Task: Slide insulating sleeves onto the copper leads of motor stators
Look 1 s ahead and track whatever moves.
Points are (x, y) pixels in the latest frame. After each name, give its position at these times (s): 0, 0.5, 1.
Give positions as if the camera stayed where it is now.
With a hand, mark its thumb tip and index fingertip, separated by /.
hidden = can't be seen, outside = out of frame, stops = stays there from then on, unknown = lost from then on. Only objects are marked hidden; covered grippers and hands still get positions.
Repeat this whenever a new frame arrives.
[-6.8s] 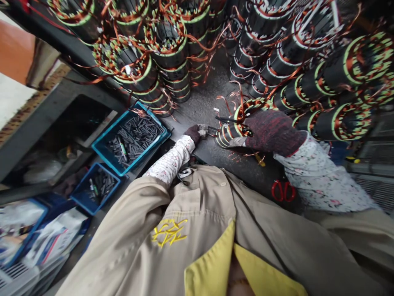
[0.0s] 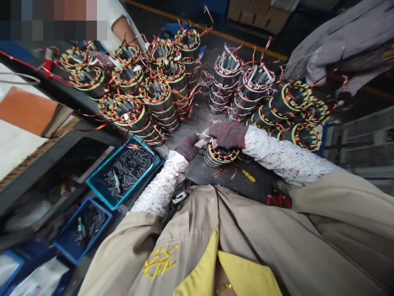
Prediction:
copper-wound motor stator with green rim: (222, 150) (221, 149) (229, 144)
right hand: (214, 142)/(208, 139) (225, 140)/(228, 137) (213, 159)/(216, 153)

